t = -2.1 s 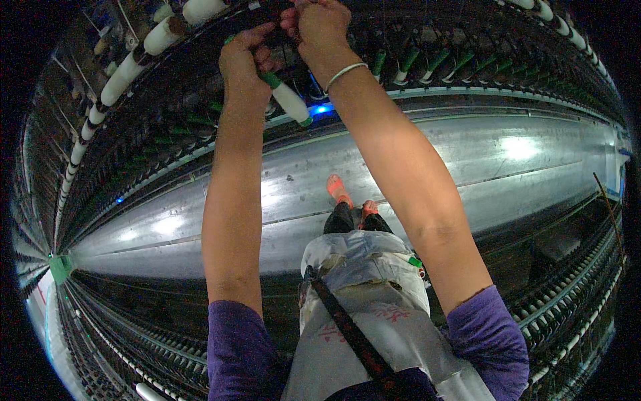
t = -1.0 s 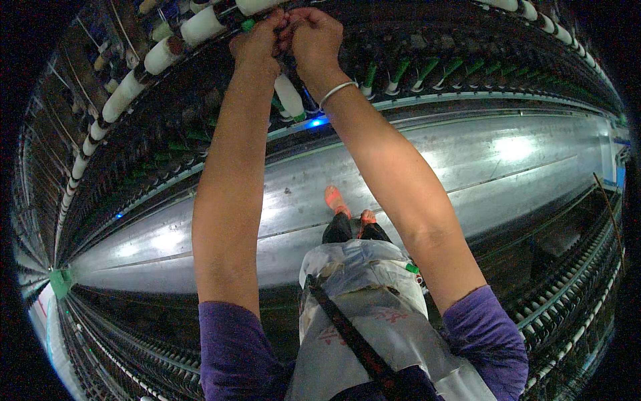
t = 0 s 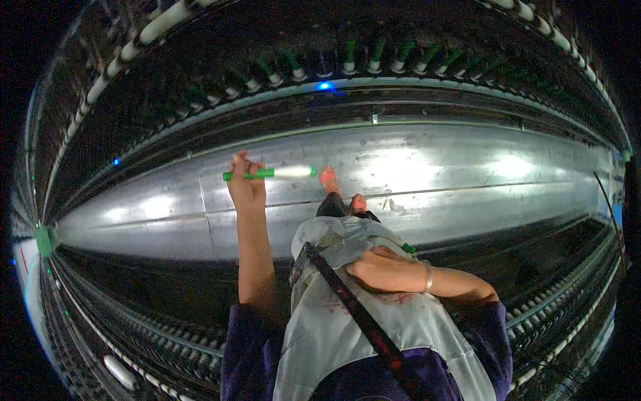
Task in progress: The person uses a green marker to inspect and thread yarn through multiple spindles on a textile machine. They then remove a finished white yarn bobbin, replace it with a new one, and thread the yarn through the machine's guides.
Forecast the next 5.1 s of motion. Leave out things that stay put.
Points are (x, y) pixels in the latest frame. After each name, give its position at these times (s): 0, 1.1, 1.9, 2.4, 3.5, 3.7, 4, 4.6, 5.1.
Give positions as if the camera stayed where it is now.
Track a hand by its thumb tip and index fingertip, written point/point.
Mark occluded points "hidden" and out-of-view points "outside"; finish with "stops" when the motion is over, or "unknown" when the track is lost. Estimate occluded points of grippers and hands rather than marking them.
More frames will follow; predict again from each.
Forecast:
green bobbin with white yarn: (271, 173) (246, 136) (267, 123) (272, 125) (180, 151) (190, 154) (230, 153) (267, 129) (209, 162)
left hand: (243, 159)/(241, 158) (219, 135)/(211, 129) (235, 127)/(237, 127) (236, 128)/(246, 129) (184, 153)/(180, 148) (191, 147)/(186, 145) (239, 153)/(235, 143) (286, 115)/(283, 113) (201, 145)/(202, 148)
right hand: (361, 275)/(360, 274) (281, 142)/(278, 131) (302, 122)/(295, 114) (329, 86)/(324, 88) (335, 94)/(332, 69) (338, 92)/(335, 80) (335, 86)/(334, 86) (315, 127)/(316, 128) (352, 118)/(355, 114)

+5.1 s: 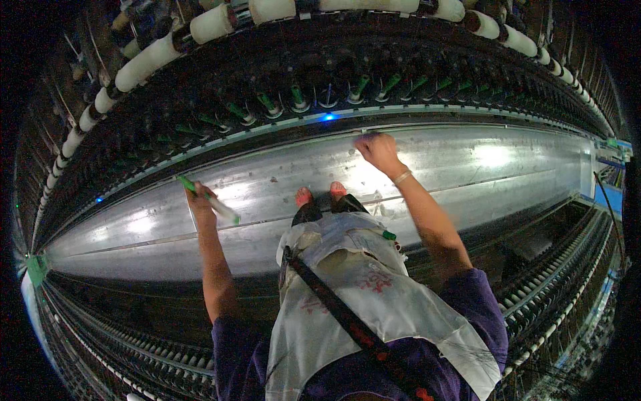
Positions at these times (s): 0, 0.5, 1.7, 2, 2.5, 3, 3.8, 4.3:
green bobbin with white yarn: (208, 199) (196, 171) (328, 89) (328, 89) hidden hidden hidden hidden
white segmented clearer roller: (369, 5) (369, 5) (369, 5) (345, 9) (330, 87) (350, 49) hidden hidden
left hand: (198, 182)/(199, 184) (184, 170)/(185, 165) (328, 117)/(318, 75) outside (338, 101)/(345, 84) (374, 45)/(375, 28) (226, 235)/(219, 222) (147, 230)/(147, 226)
right hand: (356, 146)/(358, 141) (345, 113)/(340, 105) (361, 42)/(356, 45) (329, 98)/(326, 103) outside (378, 116)/(374, 111) (248, 228)/(248, 215) (178, 252)/(182, 250)

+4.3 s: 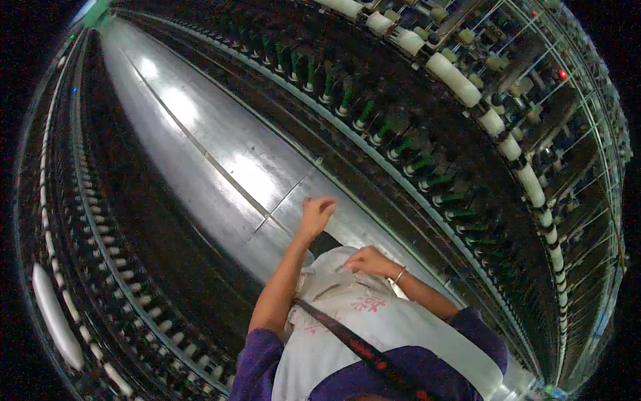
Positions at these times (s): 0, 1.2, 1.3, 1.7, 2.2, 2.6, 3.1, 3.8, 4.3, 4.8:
green bobbin with white yarn: hidden (229, 55) (227, 53) (232, 63) (234, 69) (243, 78) (253, 111) (245, 76) (207, 108) (212, 65)
left hand: (332, 208)/(331, 202) (218, 32)/(225, 34) (215, 32)/(221, 34) (222, 56)/(224, 46) (223, 61)/(223, 47) (226, 66)/(228, 63) (274, 94)/(278, 112) (258, 54)/(268, 63) (217, 117)/(225, 109) (213, 68)/(220, 60)
right hand: (348, 267)/(347, 266) (379, 5)/(380, 8) (381, 9)/(381, 12) (284, 141)/(285, 146) (254, 95)/(257, 91) (294, 101)/(291, 100) (347, 97)/(341, 96) (256, 95)/(257, 95) (346, 143)/(346, 142) (325, 127)/(331, 121)

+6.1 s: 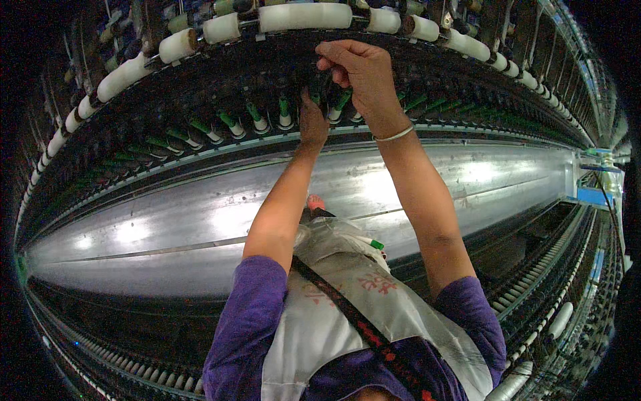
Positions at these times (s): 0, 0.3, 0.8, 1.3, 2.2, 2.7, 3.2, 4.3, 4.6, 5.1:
green bobbin with white yarn: (314, 102) (313, 110) (313, 110) (313, 110) (313, 110) (313, 110) (315, 103) (266, 200) (272, 198) (249, 196)
white segmented clearer roller: (306, 16) (306, 16) (328, 110) (303, 105) (152, 15) stops
left hand: (324, 113)/(303, 87) (306, 106)/(298, 65) (343, 116)/(353, 108) (322, 109)/(323, 92) (318, 17)/outside (294, 154)/(305, 131) (320, 99)/(305, 88) (245, 196)/(232, 185) (254, 192)/(241, 180) (228, 194)/(216, 189)
right hand: (321, 45)/(315, 48) (350, 77)/(347, 80) (393, 75)/(394, 76) outside/(336, 5) (306, 230)/(311, 227) (332, 225)/(334, 212) (329, 227)/(331, 221) (381, 232)/(381, 238) (378, 234)/(379, 239) (325, 192)/(336, 187)

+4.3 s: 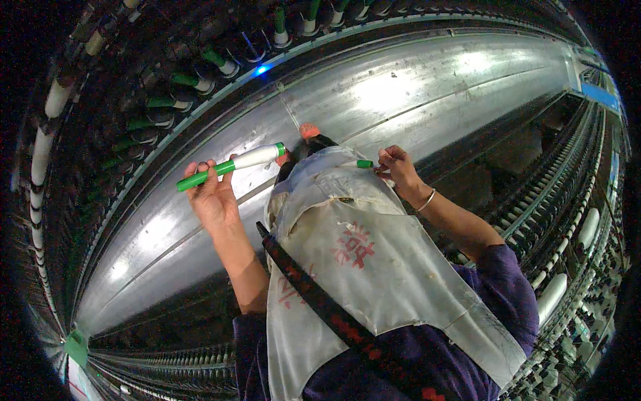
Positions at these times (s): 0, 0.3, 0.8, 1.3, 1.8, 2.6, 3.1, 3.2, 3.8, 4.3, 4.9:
green bobbin with white yarn: (231, 165) (236, 161) (214, 169) (191, 166) (202, 150) (212, 155) (253, 154) (265, 159) (153, 213) (166, 193) (230, 30)
left hand: (209, 170)/(193, 166) (216, 162)/(199, 157) (194, 176)/(182, 176) (174, 182)/(163, 182) (185, 161)/(174, 158) (191, 170)/(188, 170) (250, 129)/(253, 125) (270, 148)/(264, 139) (148, 207)/(144, 202) (164, 188)/(160, 188) (240, 29)/(232, 30)
right hand: (379, 150)/(382, 157) (377, 153)/(380, 159) (301, 126)/(312, 116) (288, 95)/(288, 93) (250, 103)/(245, 110) (258, 151)/(258, 157) (283, 82)/(284, 87) (306, 56)/(306, 58) (276, 78)/(263, 47) (271, 61)/(264, 56) (317, 76)/(320, 78)

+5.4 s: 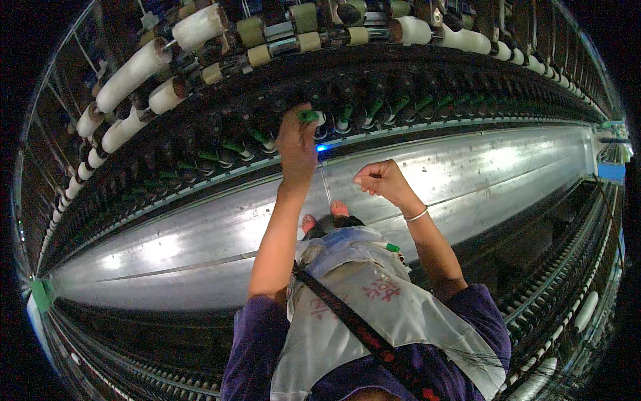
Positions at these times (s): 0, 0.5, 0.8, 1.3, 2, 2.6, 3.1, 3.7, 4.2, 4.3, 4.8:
white segmented clearer roller: (132, 75) (132, 75) (132, 75) (132, 75) (132, 75) (121, 99) (265, 47) hidden hidden hidden hidden
left hand: (313, 120)/(306, 108) (331, 125)/(311, 98) (327, 174)/(316, 144) (321, 193)/(325, 175) (351, 112)/(332, 82) (159, 85)/(135, 65) (276, 45)/(282, 23) (311, 168)/(309, 141) (287, 319)/(290, 319) (296, 319)/(298, 319) (226, 304)/(226, 303)
right hand: (357, 179)/(358, 182) (328, 76)/(322, 81) (325, 73)/(322, 78) (339, 128)/(338, 129) (311, 18)/(314, 20) (340, 132)/(340, 127) (346, 228)/(341, 215) (351, 193)/(354, 191) (255, 237)/(256, 236) (229, 246)/(229, 244) (167, 279)/(166, 277)

